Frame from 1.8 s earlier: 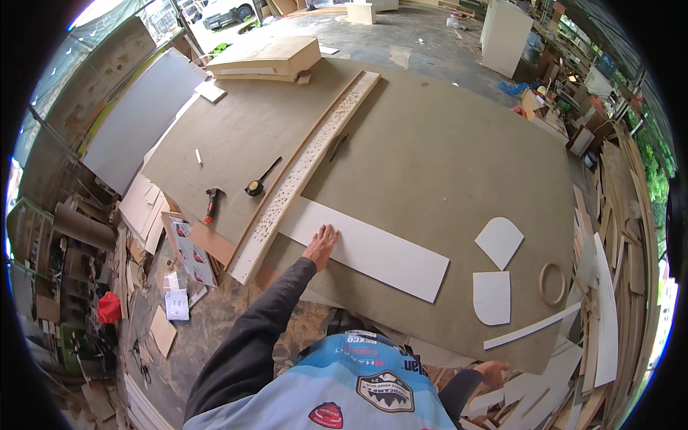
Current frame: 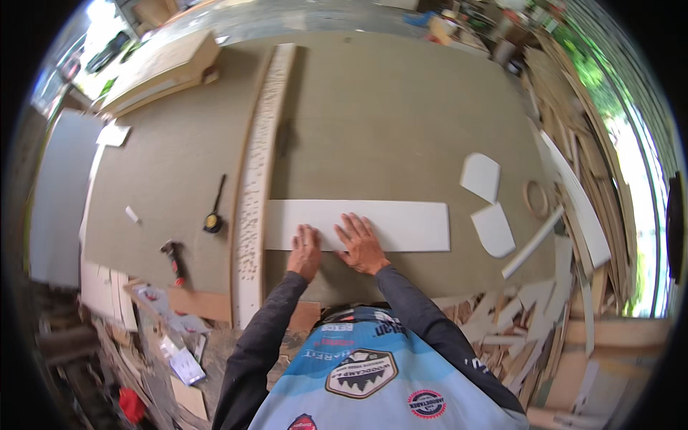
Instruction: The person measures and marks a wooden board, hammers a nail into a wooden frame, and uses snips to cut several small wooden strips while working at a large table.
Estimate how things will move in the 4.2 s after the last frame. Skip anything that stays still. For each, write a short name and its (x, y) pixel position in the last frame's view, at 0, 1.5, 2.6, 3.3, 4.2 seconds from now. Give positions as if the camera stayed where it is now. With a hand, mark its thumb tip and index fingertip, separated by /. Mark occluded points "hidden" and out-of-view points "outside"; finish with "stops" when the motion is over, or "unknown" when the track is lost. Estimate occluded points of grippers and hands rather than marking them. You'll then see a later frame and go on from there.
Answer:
long white rectangular board: (358, 226) (359, 213) (347, 215) (393, 222) (359, 213)
black push stick: hidden hidden hidden (437, 260) (248, 278)
left hand: (311, 249)/(311, 228) (298, 230)/(299, 215) (295, 241)/(291, 218) (392, 308)/(391, 254) (242, 316)/(241, 284)
right hand: (337, 252)/(337, 225) (414, 253)/(413, 249) (487, 291)/(491, 290) (418, 293)/(412, 283) (352, 240)/(351, 213)

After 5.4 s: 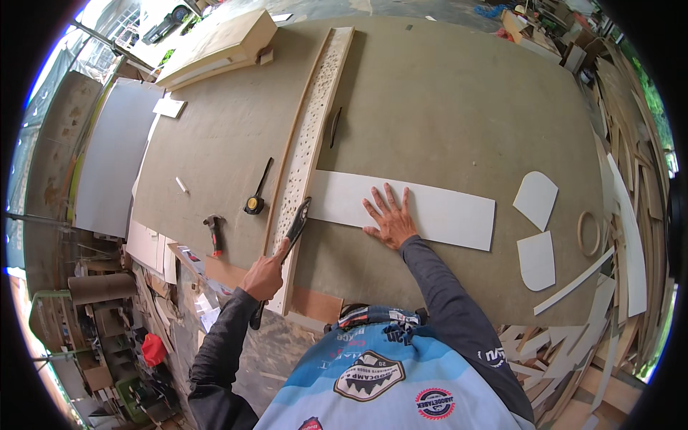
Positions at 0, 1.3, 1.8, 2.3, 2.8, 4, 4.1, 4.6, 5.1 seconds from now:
black push stick: (282, 256) (287, 220) (288, 210) (291, 199) (292, 189) (296, 175) (296, 174) (298, 166) (315, 118)
left hand: (275, 270)/(282, 236) (279, 229)/(292, 197) (280, 217)/(293, 186) (285, 206)/(297, 179) (288, 197)/(301, 170) (289, 179)/(304, 156) (289, 178)/(304, 155) (292, 171)/(307, 149) (309, 122)/(319, 111)

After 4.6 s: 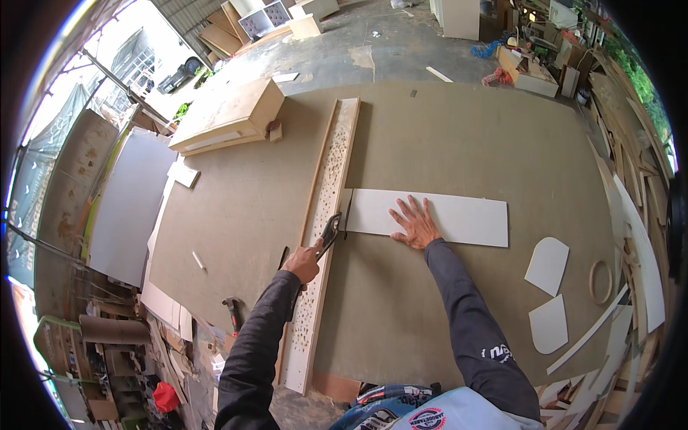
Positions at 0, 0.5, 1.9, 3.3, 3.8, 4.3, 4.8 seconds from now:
long white rectangular board: (428, 217) hidden (467, 247) (415, 280) (416, 275) hidden hidden
black push stick: (314, 256) (328, 205) (336, 212) (299, 335) (302, 325) (304, 313) (304, 302)
small white strip: hidden (351, 175) (537, 197) stops
left hand: (308, 262)/(322, 238) (322, 209)/(331, 196) (332, 220)/(337, 190) (294, 348)/(301, 318) (296, 333)/(305, 306) (296, 324)/(306, 293) (300, 308)/(309, 281)

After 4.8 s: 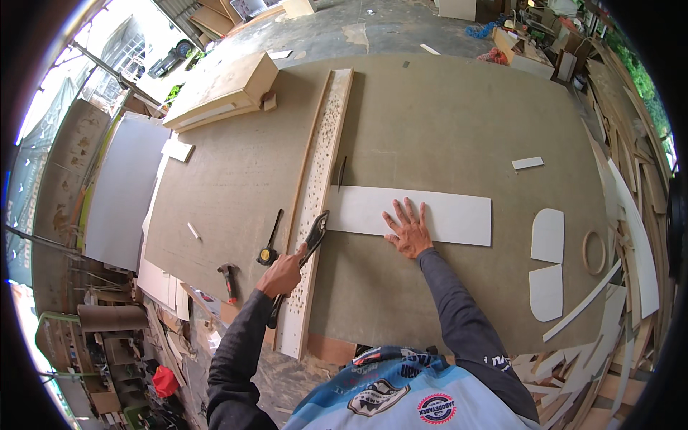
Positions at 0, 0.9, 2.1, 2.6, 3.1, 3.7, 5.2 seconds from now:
long white rectangular board: hidden (413, 189) (445, 203) (448, 205) (451, 206) (442, 210) (403, 234)
black push stick: (298, 263) (304, 234) (329, 153) (334, 141) (358, 142) (299, 260) (295, 284)
small white strip: hidden hidden (348, 127) (357, 125) (478, 141) (513, 146) (513, 146)
left hand: (293, 270)/(302, 243) (298, 240)/(307, 213) (330, 156)/(333, 153) (333, 136)/(337, 134) (355, 146)/(365, 127) (290, 274)/(292, 245) (288, 297)/(297, 267)

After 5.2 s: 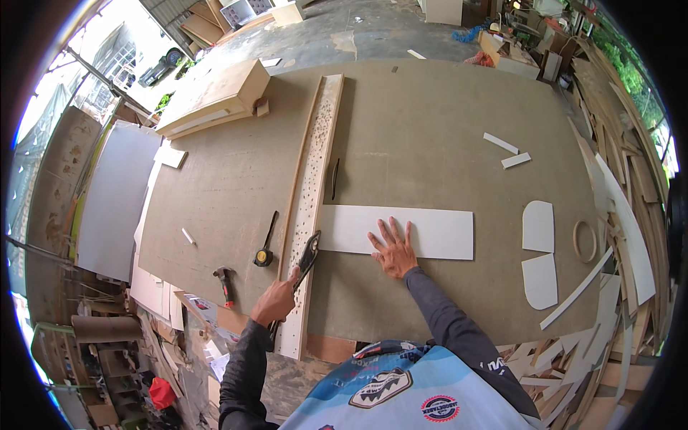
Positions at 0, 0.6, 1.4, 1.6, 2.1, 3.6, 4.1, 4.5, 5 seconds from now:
long white rectangular board: (398, 232) hidden hidden (402, 183) (415, 190) (438, 215) (400, 241) (391, 238) (393, 235)
black push stick: (294, 284) (296, 264) (301, 232) (301, 225) (306, 198) (328, 174) (280, 279) (288, 297) (294, 292)
small white strip: hidden hidden hidden hidden (333, 156) (467, 138) stops
left hand: (287, 297)/(294, 266) (288, 276)/(296, 247) (294, 238)/(303, 213) (295, 230)/(304, 205) (305, 195)/(311, 182) (324, 182)/(331, 160) (274, 297)/(273, 268) (283, 312)/(285, 283) (286, 304)/(293, 275)

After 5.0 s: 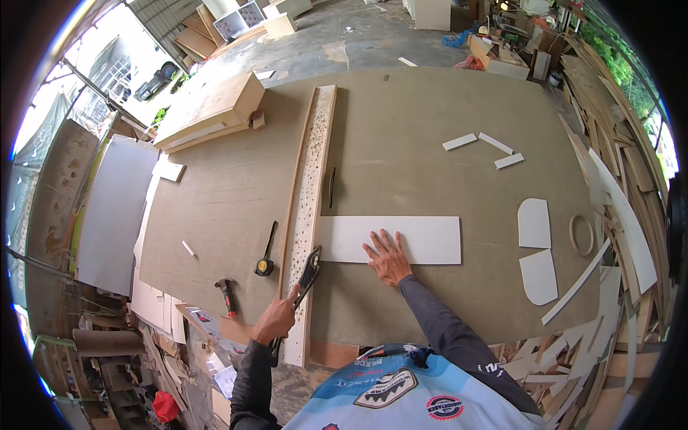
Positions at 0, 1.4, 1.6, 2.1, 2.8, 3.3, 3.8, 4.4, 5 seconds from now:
long white rectangular board: (391, 240) hidden hidden (393, 190) (414, 199) (437, 224) (445, 226) (440, 224) (401, 255)
black push stick: (296, 300) (295, 261) (296, 251) (299, 234) (306, 207) (317, 163) (350, 153) (322, 231) (287, 321)
small white strip: hidden hidden hidden hidden (330, 165) (339, 138) (387, 143) (441, 149) (441, 149)
left hand: (288, 312)/(294, 283) (289, 270)/(297, 241) (291, 261)/(298, 233) (292, 241)/(301, 217) (307, 200)/(309, 196) (319, 160)/(322, 157) (338, 152)/(347, 143) (314, 247)/(319, 220) (284, 341)/(279, 313)

